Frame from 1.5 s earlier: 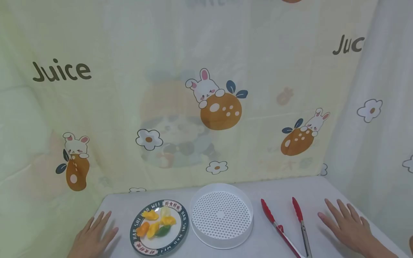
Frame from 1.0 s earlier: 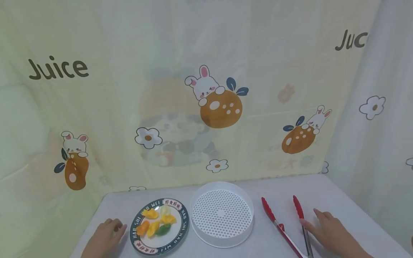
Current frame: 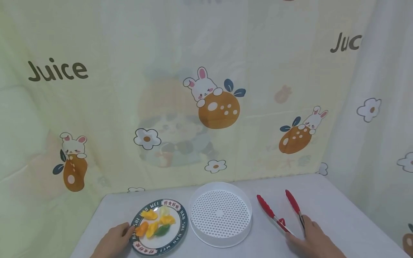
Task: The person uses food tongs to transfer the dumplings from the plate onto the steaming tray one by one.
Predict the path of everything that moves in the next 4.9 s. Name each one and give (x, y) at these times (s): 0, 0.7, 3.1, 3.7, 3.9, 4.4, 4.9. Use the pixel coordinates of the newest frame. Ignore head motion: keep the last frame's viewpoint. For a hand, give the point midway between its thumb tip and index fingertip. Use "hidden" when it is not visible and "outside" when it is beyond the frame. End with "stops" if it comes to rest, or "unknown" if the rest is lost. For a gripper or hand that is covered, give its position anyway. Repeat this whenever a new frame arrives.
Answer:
red-tipped metal tongs: (289, 223) (278, 210) (186, 245) (182, 241) (183, 238) (184, 235) (185, 227)
green dumpling: (163, 230) (163, 230) (163, 230) (163, 230) (167, 230) (173, 228) (172, 218)
right hand: (298, 228) (289, 213) (203, 246) (194, 245) (195, 244) (197, 241) (198, 233)

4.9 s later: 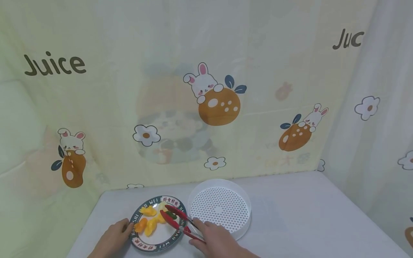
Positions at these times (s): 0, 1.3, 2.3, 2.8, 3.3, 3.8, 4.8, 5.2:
red-tipped metal tongs: (185, 224) (215, 216) (234, 210) (221, 204) (201, 211) (182, 232) stops
green dumpling: (172, 215) (201, 205) (220, 203) stops
right hand: (198, 230) (225, 220) (244, 215) (233, 207) (214, 214) (198, 236) (195, 241) (195, 240)

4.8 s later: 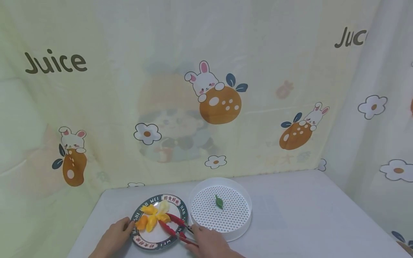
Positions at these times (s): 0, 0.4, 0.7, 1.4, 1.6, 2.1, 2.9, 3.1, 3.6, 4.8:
red-tipped metal tongs: (182, 230) (182, 230) (183, 229) (185, 215) (187, 215) (197, 213) (217, 212) (221, 214) (222, 214) (210, 204)
yellow dumpling: (164, 217) (164, 217) (165, 216) (163, 200) (166, 200) (176, 199) (199, 200) (203, 203) stops
right hand: (196, 239) (196, 239) (197, 237) (199, 221) (201, 221) (212, 220) (230, 219) (233, 222) (235, 223) (224, 209)

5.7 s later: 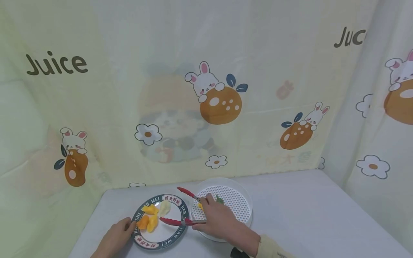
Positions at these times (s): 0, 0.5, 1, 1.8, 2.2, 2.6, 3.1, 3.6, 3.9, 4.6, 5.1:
red-tipped metal tongs: (190, 211) (184, 208) (182, 209) (180, 210) (181, 210) (180, 207) (183, 207) (195, 206) (203, 206) (224, 201) (225, 199)
pale white dumpling: (165, 208) (165, 208) (165, 208) (165, 206) (164, 207) (162, 202) (164, 200) (174, 198) (182, 196) (204, 192) (208, 191)
right hand: (204, 211) (197, 208) (196, 211) (195, 213) (195, 214) (195, 211) (197, 211) (209, 210) (217, 211) (237, 207) (238, 204)

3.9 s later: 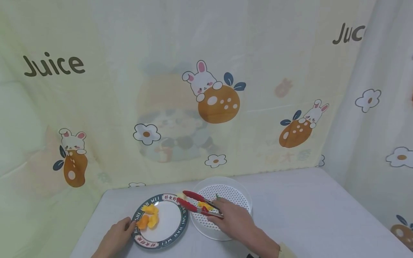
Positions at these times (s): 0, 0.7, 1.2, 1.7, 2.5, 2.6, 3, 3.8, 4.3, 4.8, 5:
red-tipped metal tongs: (203, 205) (223, 200) (224, 198) (223, 199) (220, 195) (217, 194) (204, 201) (171, 227) (171, 228) (174, 228) (174, 227)
pale white dumpling: (181, 195) (203, 192) (207, 190) (207, 192) stops
right hand: (216, 210) (236, 206) (237, 203) (236, 204) (231, 198) (229, 197) (217, 203) (185, 230) stops

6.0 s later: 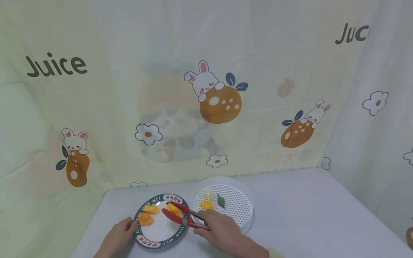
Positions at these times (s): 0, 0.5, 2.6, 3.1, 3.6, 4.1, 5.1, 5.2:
red-tipped metal tongs: (188, 217) (203, 217) (237, 216) (234, 208) (227, 205) (209, 216) (176, 236) (174, 234)
yellow dumpling: (174, 210) (188, 209) (224, 213) stops
right hand: (202, 222) (216, 221) (251, 218) (247, 211) (239, 208) (222, 217) (190, 237) (187, 235)

